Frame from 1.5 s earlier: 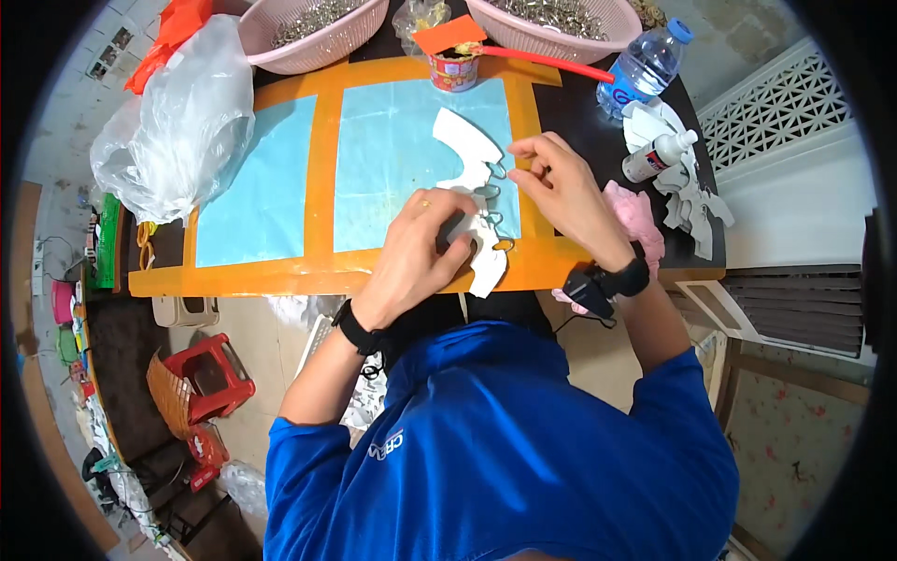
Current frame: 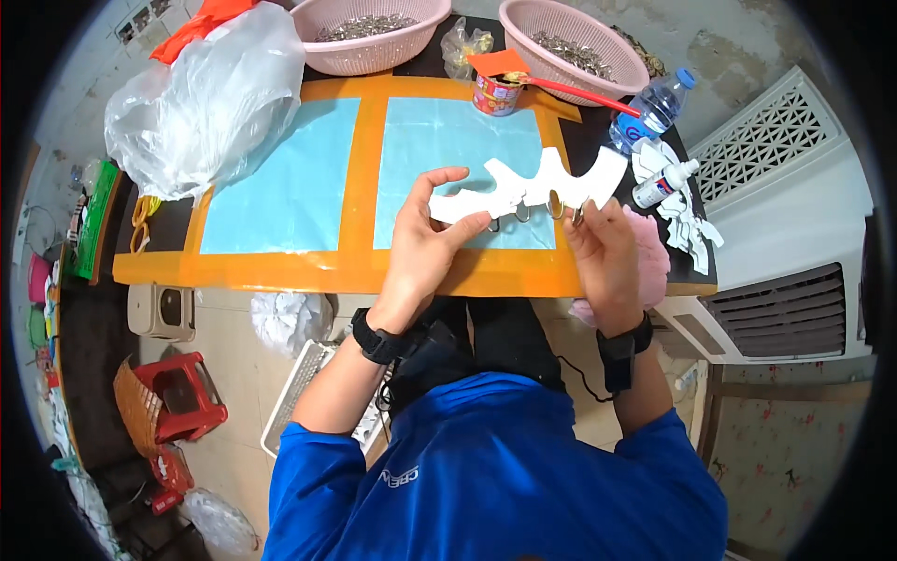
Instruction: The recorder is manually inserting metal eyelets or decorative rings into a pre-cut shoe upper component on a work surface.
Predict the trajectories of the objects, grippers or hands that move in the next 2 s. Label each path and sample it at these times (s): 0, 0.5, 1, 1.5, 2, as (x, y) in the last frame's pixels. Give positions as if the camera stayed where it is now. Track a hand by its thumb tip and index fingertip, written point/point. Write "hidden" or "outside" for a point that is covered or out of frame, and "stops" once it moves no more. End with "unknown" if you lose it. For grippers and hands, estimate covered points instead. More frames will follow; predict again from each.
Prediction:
white shoe upper piece with metal rings: (533, 189) (503, 194) (522, 143) (522, 151) (518, 165)
left hand: (490, 218)/(467, 176) (498, 212)/(478, 182) (521, 150)/(502, 124) (459, 122)/(453, 116) (515, 160)/(514, 166)
right hand: (593, 203)/(594, 212) (518, 199)/(518, 161) (526, 172)/(524, 138) (522, 167)/(523, 143) (520, 183)/(519, 150)

